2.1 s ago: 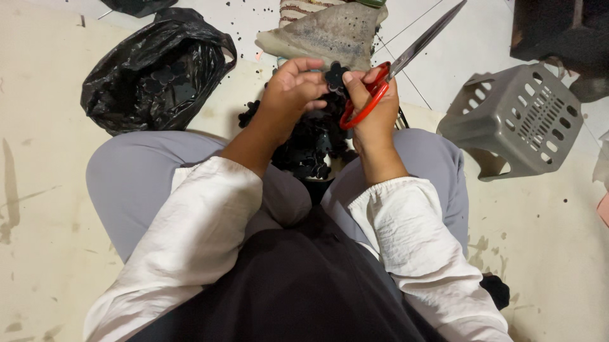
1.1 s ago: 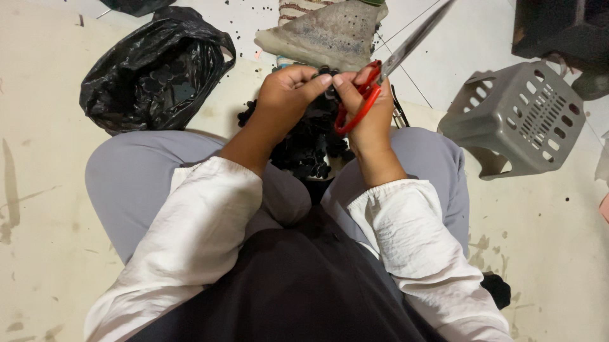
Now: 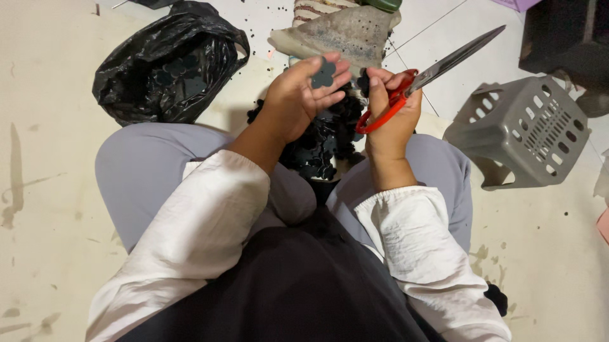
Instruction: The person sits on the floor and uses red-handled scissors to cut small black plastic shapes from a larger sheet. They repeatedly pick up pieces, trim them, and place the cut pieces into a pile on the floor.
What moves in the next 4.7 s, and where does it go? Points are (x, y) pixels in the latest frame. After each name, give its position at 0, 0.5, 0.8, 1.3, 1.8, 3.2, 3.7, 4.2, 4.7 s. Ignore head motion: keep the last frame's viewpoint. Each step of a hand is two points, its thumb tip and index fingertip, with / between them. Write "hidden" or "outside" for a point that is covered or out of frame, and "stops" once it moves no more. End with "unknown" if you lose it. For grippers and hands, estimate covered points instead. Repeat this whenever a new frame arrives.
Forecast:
red-handled scissors: (411, 87) (375, 79) (372, 78) (406, 73) (391, 79) (368, 85) (376, 83) (374, 79) (389, 76)
black flower-shaped plastic piece: (323, 73) (335, 78) (283, 46) hidden hidden hidden hidden hidden hidden
bunch of black plastic pieces: hidden hidden hidden hidden (325, 109) (324, 80) (332, 81) (326, 85) (314, 90)
left hand: (314, 69)/(334, 56) (336, 79)/(341, 75) (285, 63)/(286, 42) (312, 107)/(317, 95) (323, 118)/(324, 105) (328, 85)/(326, 72) (322, 78)/(328, 72) (318, 66)/(322, 75) (317, 80)/(314, 73)
right hand: (375, 80)/(390, 83) (344, 84)/(359, 79) (345, 85)/(360, 87) (375, 75)/(388, 81) (362, 84)/(374, 88) (336, 95)/(355, 87) (341, 89)/(364, 84) (338, 93)/(353, 92) (349, 85)/(366, 85)

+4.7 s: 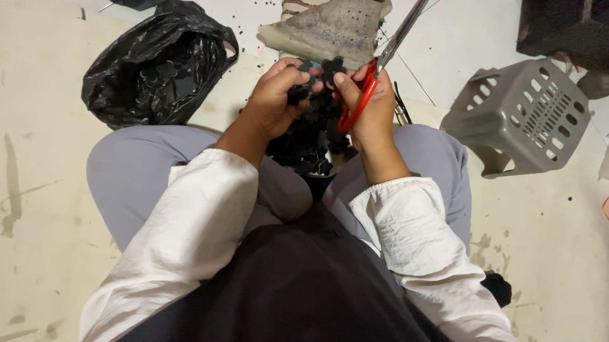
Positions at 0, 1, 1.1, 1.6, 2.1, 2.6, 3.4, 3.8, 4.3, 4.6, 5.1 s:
red-handled scissors: (380, 66) (401, 62) (394, 61) (378, 76) (352, 90) (350, 91) (353, 91) (347, 88) (349, 90) (350, 93) (392, 62)
bunch of black plastic pieces: (304, 84) (304, 84) (306, 84) (299, 75) (296, 71) (299, 73) (299, 73) (298, 72) (298, 72) (298, 74) (305, 80)
black flower-shaped plastic piece: (332, 70) (333, 82) (332, 82) (322, 63) (320, 64) (324, 68) (324, 68) (322, 66) (321, 68) (322, 70) (330, 79)
left hand: (306, 74)/(303, 67) (325, 87)/(312, 82) (327, 87)/(314, 81) (319, 65)/(323, 60) (318, 63)/(321, 67) (323, 67)/(325, 68) (323, 67)/(325, 68) (322, 65)/(322, 68) (321, 67)/(322, 68) (321, 69)/(321, 69) (330, 86)/(324, 85)
right hand: (339, 77)/(356, 76) (368, 62)/(373, 71) (347, 74)/(368, 69) (355, 81)/(356, 89) (343, 111)/(340, 118) (341, 112)/(337, 106) (346, 103)/(352, 124) (349, 101)/(343, 120) (343, 104)/(345, 121) (343, 111)/(345, 125) (347, 85)/(363, 79)

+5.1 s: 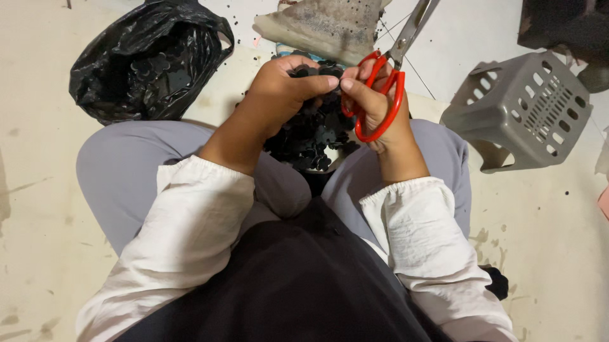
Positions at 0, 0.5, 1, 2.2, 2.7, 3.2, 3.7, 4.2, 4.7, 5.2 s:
red-handled scissors: (394, 57) (355, 78) (342, 84) (399, 52) (409, 66) (399, 63) (391, 62) (396, 62) (369, 76) (351, 81)
bunch of black plastic pieces: (304, 76) (297, 69) (291, 62) (301, 67) (300, 75) (302, 77) (299, 76) (156, 35) (304, 84) (309, 86)
black flower-shaped plastic piece: (330, 75) (324, 70) (316, 61) (329, 67) (340, 62) (338, 66) (334, 69) hidden hidden hidden
left hand: (331, 82)/(324, 81) (319, 62)/(324, 66) (315, 54)/(317, 64) (329, 66)/(328, 66) (328, 64)/(328, 79) (326, 75)/(326, 80) (321, 73)/(322, 74) (177, 35)/(162, 39) (290, 41)/(308, 62) (287, 43)/(309, 59)
right hand: (348, 81)/(364, 74) (336, 101)/(334, 104) (330, 106)/(331, 109) (351, 73)/(364, 68) (351, 74)/(375, 70) (347, 74)/(369, 72) (347, 78)/(361, 75) (359, 77)/(370, 75) (323, 98)/(343, 89) (323, 98)/(333, 79)

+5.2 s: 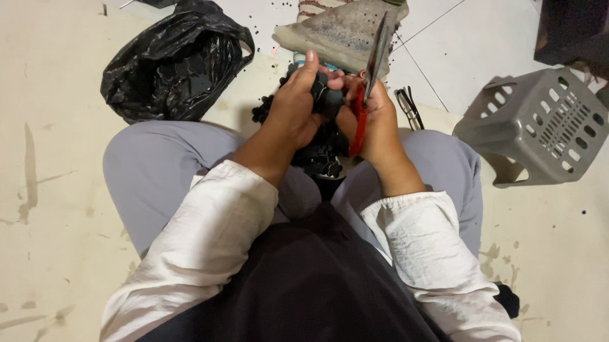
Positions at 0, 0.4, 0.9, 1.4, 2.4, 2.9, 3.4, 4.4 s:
red-handled scissors: (365, 91) (369, 93) (404, 69) (411, 69) (411, 69) (426, 77) (439, 77) (420, 75)
bunch of black plastic pieces: (324, 95) (331, 100) (335, 97) (332, 89) (325, 90) (322, 88) (315, 82) (324, 93)
left hand: (305, 53)/(325, 69) (315, 57)/(331, 70) (327, 63)/(341, 74) (349, 92)/(341, 82) (349, 94)/(337, 88) (346, 93)/(337, 90) (340, 86)/(330, 79) (334, 68)/(337, 73)
right hand: (337, 107)/(348, 89) (346, 111)/(353, 98) (362, 80)/(377, 83) (377, 76)/(379, 85) (367, 73)/(383, 80) (372, 86)/(396, 80) (384, 83)/(401, 76) (374, 85)/(393, 79)

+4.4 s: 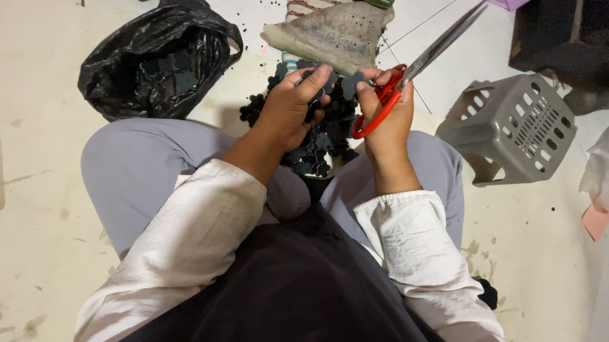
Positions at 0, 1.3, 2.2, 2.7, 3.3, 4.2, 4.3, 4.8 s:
red-handled scissors: (406, 77) (419, 74) (395, 79) (428, 77) (416, 76) (396, 76) (390, 76) (364, 92)
bunch of black plastic pieces: (313, 93) (306, 86) (305, 87) (310, 100) (305, 87) (237, 63) (272, 79) (305, 101)
black flower-shaped plastic piece: (353, 85) (348, 83) (335, 85) (357, 81) (341, 85) hidden hidden hidden
left hand: (323, 69)/(326, 74) (329, 79)/(328, 79) (325, 82)/(336, 81) (316, 76)/(323, 78) (325, 75)/(331, 81) (236, 20)/(249, 44) (246, 23)/(295, 56) (291, 58)/(325, 80)
right hand: (362, 86)/(381, 81) (362, 84)/(383, 82) (342, 99)/(365, 86) (369, 81)/(390, 80) (358, 88)/(379, 83) (351, 86)/(366, 85) (346, 88)/(362, 86) (321, 111)/(339, 103)

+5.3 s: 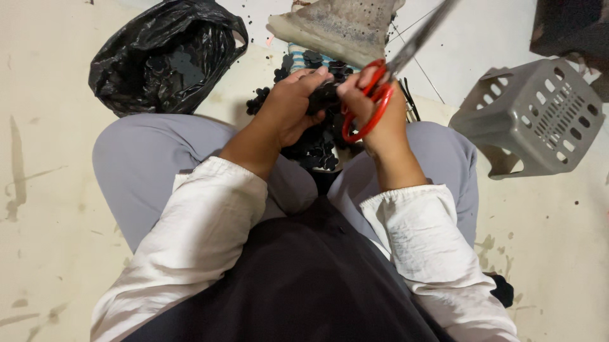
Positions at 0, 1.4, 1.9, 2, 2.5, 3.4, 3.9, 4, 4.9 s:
red-handled scissors: (391, 68) (415, 61) (405, 65) (402, 66) (356, 78) (354, 86) (375, 75) (379, 75) (344, 92)
bunch of black plastic pieces: (324, 94) (315, 84) (307, 77) (314, 80) (300, 70) (311, 74) (319, 89) (318, 89) (301, 69)
black flower-shaped plastic piece: hidden hidden (347, 73) (342, 73) (327, 70) (333, 80) (337, 93) (337, 93) (324, 79)
left hand: (320, 67)/(328, 76) (340, 91)/(331, 92) (330, 73)/(330, 77) (338, 83)/(335, 82) (319, 66)/(319, 63) (335, 82)/(322, 69) (342, 101)/(329, 91) (342, 101)/(332, 88) (321, 65)/(321, 69)
right hand: (345, 90)/(362, 85) (371, 69)/(379, 77) (354, 80)/(371, 78) (352, 81)/(368, 78) (343, 99)/(342, 103) (350, 109)/(343, 112) (346, 97)/(354, 88) (346, 94)/(357, 85) (340, 114)/(336, 117)

